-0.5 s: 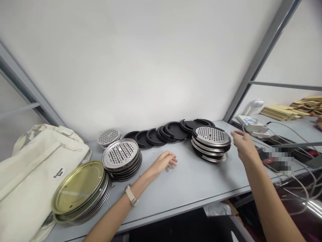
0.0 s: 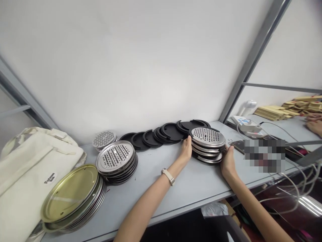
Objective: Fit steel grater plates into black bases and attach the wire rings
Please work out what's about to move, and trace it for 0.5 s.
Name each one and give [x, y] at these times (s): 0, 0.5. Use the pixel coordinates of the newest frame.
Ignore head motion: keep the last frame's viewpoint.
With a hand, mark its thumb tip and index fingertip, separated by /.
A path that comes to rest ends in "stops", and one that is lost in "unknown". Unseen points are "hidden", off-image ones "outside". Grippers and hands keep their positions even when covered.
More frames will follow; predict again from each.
left hand: [189, 136]/[191, 137] [195, 140]/[192, 139]

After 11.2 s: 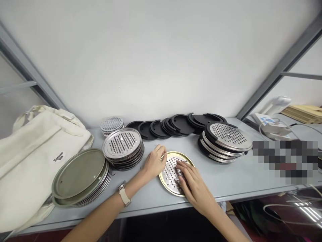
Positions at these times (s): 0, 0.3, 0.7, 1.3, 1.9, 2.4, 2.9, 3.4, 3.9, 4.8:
gold round metal tray: [177, 173] [177, 173] [177, 172] [176, 173] [174, 157] [175, 159] [174, 163] [171, 161] stops
small perforated steel disc: [176, 173] [176, 172] [177, 172] [176, 173] [174, 157] [175, 159] [175, 163] [172, 158] [173, 158] [171, 160]
left hand: [165, 154]/[167, 156] [166, 153]/[167, 156] [165, 153]/[166, 156] [165, 153]/[165, 156] [162, 161]/[166, 152] [163, 153]/[169, 150] [171, 158]/[171, 154] [173, 161]/[173, 151] [173, 161]/[174, 151] [172, 155]/[170, 145]
right hand: [181, 179]/[175, 167] [182, 177]/[177, 162] [197, 169]/[188, 164] [194, 170]/[189, 164] [191, 170]/[195, 160] [186, 171]/[187, 163] [185, 168]/[183, 161] [175, 160]/[173, 151] stops

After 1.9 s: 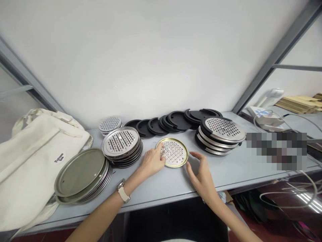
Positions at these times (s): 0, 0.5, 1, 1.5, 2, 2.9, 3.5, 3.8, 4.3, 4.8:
gold round metal tray: [172, 153] [173, 154] [172, 158] [169, 156] [169, 156] [169, 157] [170, 159] stops
small perforated steel disc: [172, 153] [173, 154] [172, 158] [170, 153] [171, 153] [169, 156] [170, 158] stops
left hand: [160, 157]/[164, 148] [161, 149]/[167, 146] [168, 153]/[168, 150] [171, 156]/[171, 147] [171, 156]/[171, 146] [169, 151]/[168, 141] [170, 151]/[170, 147] [168, 150]/[169, 145] stops
right hand: [188, 163]/[192, 154] [184, 165]/[185, 157] [182, 162]/[180, 155] [173, 155]/[170, 147] [172, 157]/[170, 147] [172, 156]/[169, 146] [172, 156]/[168, 146] [172, 156]/[169, 147] stops

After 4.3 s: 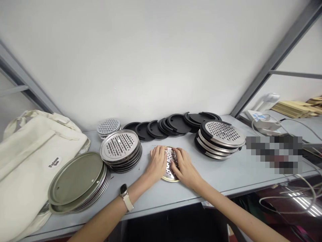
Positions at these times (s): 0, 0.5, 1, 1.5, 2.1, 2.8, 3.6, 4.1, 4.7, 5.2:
left hand: [165, 154]/[169, 152] [166, 155]/[169, 151] [169, 156]/[169, 155] [170, 157]/[169, 156] [170, 157]/[171, 154] [160, 155]/[167, 148] [159, 149]/[161, 147] [161, 156]/[165, 150] stops
right hand: [172, 161]/[171, 150] [171, 162]/[171, 152] [171, 162]/[170, 155] [172, 162]/[170, 156] [171, 162]/[169, 154] [189, 149]/[185, 149] [181, 154]/[179, 150] [179, 156]/[179, 150] [179, 154]/[179, 150] [169, 159]/[162, 154]

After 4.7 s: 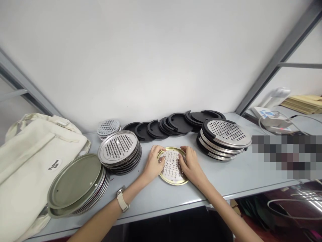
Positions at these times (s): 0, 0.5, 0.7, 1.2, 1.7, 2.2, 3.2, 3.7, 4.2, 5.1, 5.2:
gold round metal tray: [173, 166] [173, 165] hidden hidden hidden [170, 176] [173, 180] [172, 181] [172, 184] hidden hidden
rimmed steel grater plate: [119, 147] [119, 147] [119, 147] [117, 147] [131, 130] [169, 155] [172, 161] [172, 162] [171, 162] [172, 167] [172, 167]
right hand: [180, 155]/[180, 151] [168, 161]/[161, 156] [145, 159]/[135, 157] [132, 150]/[125, 152] [156, 135]/[149, 135] [186, 151]/[188, 156] [186, 155]/[189, 155] [184, 156]/[187, 155] [183, 158]/[184, 157] [185, 158]/[187, 155] [185, 159]/[186, 156]

